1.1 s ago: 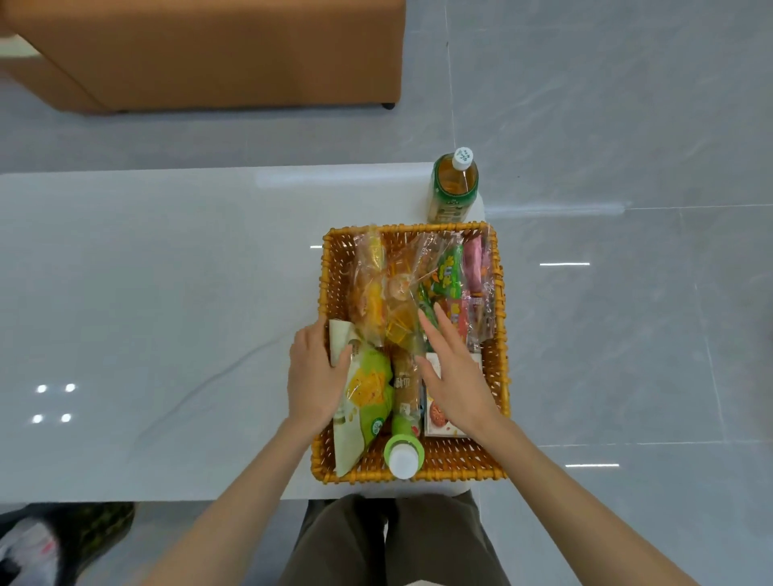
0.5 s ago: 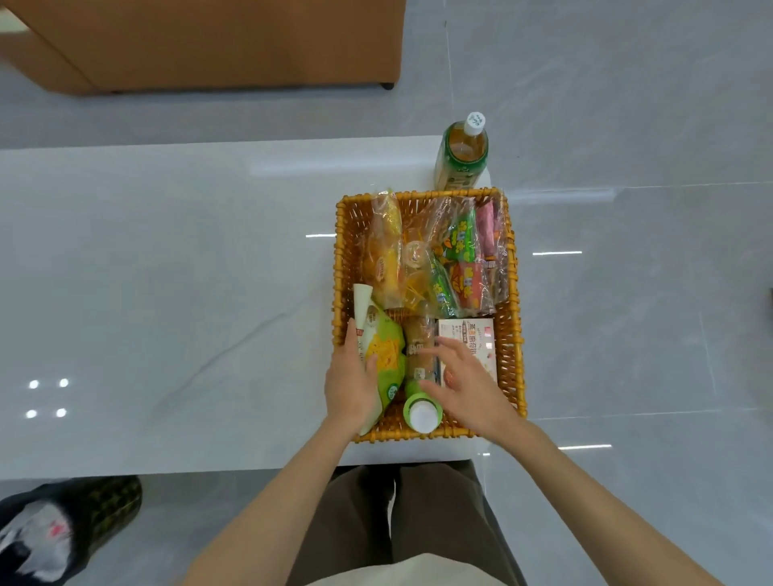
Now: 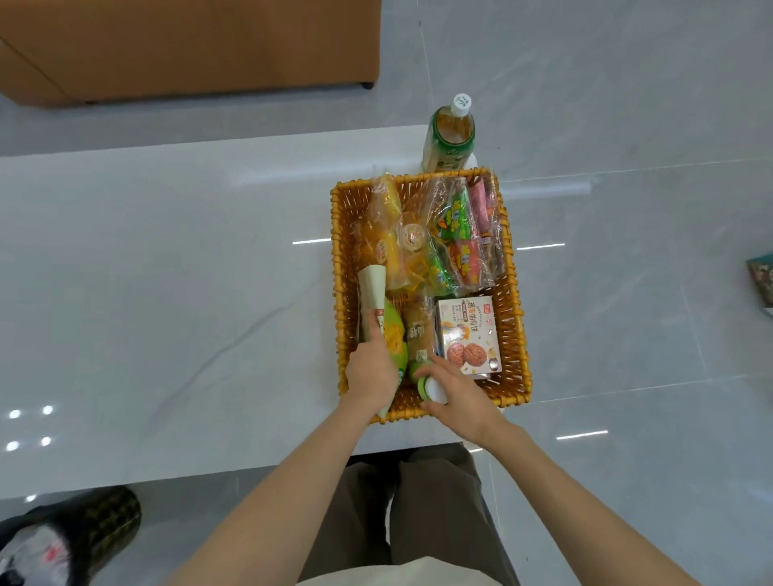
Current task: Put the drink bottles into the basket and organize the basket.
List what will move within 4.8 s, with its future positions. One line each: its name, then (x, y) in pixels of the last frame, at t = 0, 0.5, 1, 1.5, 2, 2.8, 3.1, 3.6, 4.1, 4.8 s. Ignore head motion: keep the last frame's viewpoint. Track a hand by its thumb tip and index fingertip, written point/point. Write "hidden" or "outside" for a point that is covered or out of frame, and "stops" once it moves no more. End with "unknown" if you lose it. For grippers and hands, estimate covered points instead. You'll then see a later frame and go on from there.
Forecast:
yellow bread in clear wrapper: (382, 233) (386, 229) (393, 223) (388, 247) (386, 245) (390, 251) (387, 251) (385, 247) (383, 227) (378, 236)
left hand: (383, 351)/(363, 302) (394, 237)/(371, 201) (418, 210)/(391, 174) (435, 186)/(415, 195) (430, 180)/(421, 203) (447, 212)/(412, 217) (424, 192)/(421, 213) (416, 156)/(397, 178) (412, 248)/(385, 247) (407, 252)/(403, 268)
right hand: (419, 400)/(410, 374) (432, 247)/(428, 213) (428, 245)/(447, 216) (451, 275)/(442, 279) (436, 237)/(436, 246) (456, 277)/(442, 281) (443, 283)/(434, 287) (446, 299)/(438, 299) (410, 196)/(412, 203) (382, 181)/(402, 183)

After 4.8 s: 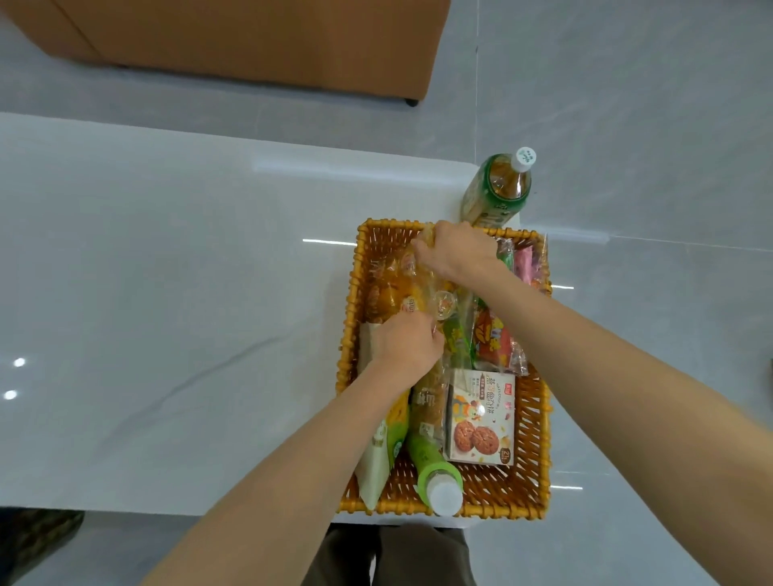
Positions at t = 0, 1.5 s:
yellow bread in clear wrapper: (401, 285) (421, 279)
left hand: (433, 318)/(426, 337) (443, 283)/(415, 267)
right hand: (420, 231)/(440, 234) (512, 280)/(530, 275)

